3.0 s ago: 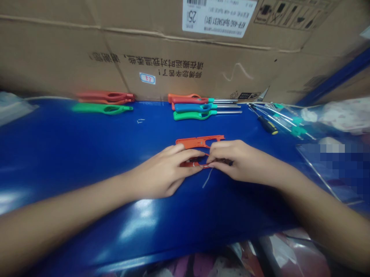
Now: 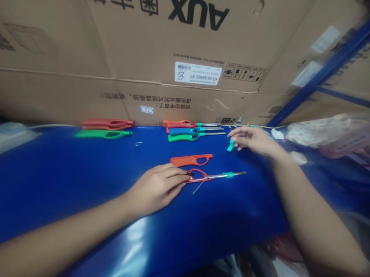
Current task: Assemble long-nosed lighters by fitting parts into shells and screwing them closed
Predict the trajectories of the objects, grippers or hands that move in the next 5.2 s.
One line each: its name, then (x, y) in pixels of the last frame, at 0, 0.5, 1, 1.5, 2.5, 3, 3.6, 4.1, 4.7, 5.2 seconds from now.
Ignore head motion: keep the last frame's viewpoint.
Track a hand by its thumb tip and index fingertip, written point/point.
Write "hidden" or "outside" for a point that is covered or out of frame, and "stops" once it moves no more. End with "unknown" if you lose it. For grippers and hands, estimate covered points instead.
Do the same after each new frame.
orange lighter body with metal nozzle: (196, 176) (195, 176) (196, 176) (196, 176) (192, 177) (190, 177) (187, 177) stops
teal plastic trigger: (231, 145) (217, 158) (219, 146) (209, 152) (201, 166) (197, 172) (192, 174) stops
left hand: (183, 184)/(192, 180) (183, 184)/(192, 180) (183, 184)/(191, 179) (183, 184)/(192, 179) (184, 182)/(191, 175) (184, 182)/(189, 176) (183, 182)/(187, 174) (182, 183)/(187, 175) (182, 182)/(186, 175) (183, 183)/(193, 170)
right hand: (232, 139)/(230, 137) (214, 159)/(218, 157) (218, 152)/(215, 145) (216, 152)/(210, 150) (207, 168)/(208, 168) (205, 172)/(204, 176) (200, 176)/(201, 180) (199, 176)/(202, 182) (200, 177)/(202, 182) (203, 178)/(201, 182)

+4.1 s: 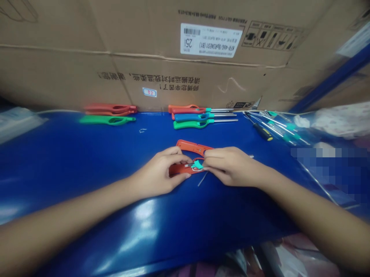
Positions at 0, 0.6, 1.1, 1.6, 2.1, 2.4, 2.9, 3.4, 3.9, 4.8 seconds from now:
orange lighter body with metal nozzle: (192, 168) (192, 169) (192, 168) (196, 168) (197, 168) (200, 167) stops
left hand: (188, 173)/(193, 165) (188, 173)/(193, 165) (189, 173)/(200, 160) (190, 174)/(202, 168) (188, 175)/(201, 168) (188, 176)/(201, 168) (187, 177)/(204, 171) (187, 177)/(203, 172) stops
right hand: (207, 167)/(209, 173) (208, 168)/(209, 173) (211, 169)/(208, 172) (210, 171)/(211, 175) (216, 172)/(210, 176) (217, 172)/(211, 177) (216, 175)/(211, 177) (216, 175)/(211, 179) (216, 178)/(209, 182) (216, 177)/(211, 183)

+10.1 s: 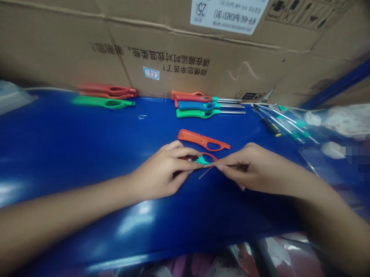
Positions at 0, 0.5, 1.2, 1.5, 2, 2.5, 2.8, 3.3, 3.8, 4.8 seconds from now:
left hand: (191, 169)/(206, 169) (193, 169)/(206, 168) (194, 172)/(205, 162) (193, 170)/(199, 161) (192, 164)/(196, 160) (189, 162)/(194, 155) (190, 163)/(194, 156) (189, 163)/(197, 157) (186, 163)/(198, 155) (192, 165)/(196, 164)
right hand: (221, 170)/(228, 185) (219, 171)/(209, 173) (211, 166)/(208, 160) (213, 162)/(202, 156) (213, 177)/(198, 159) (259, 114)/(255, 103) (280, 117)/(281, 108) (267, 106)/(273, 102) (267, 95)/(271, 90) (203, 157)/(201, 150)

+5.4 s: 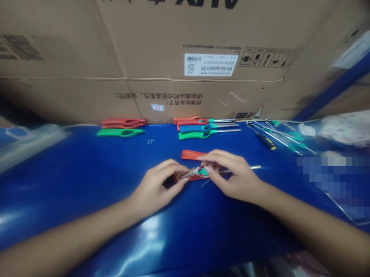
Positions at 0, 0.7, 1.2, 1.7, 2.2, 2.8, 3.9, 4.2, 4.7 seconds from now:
left hand: (186, 179)/(191, 175) (185, 176)/(190, 170) (185, 177)/(190, 171) (185, 174)/(189, 167) (185, 175)/(190, 167) stops
right hand: (209, 169)/(198, 164) (204, 174)/(205, 175) (201, 170)/(201, 172) (200, 172)/(203, 174) (200, 170)/(202, 172) stops

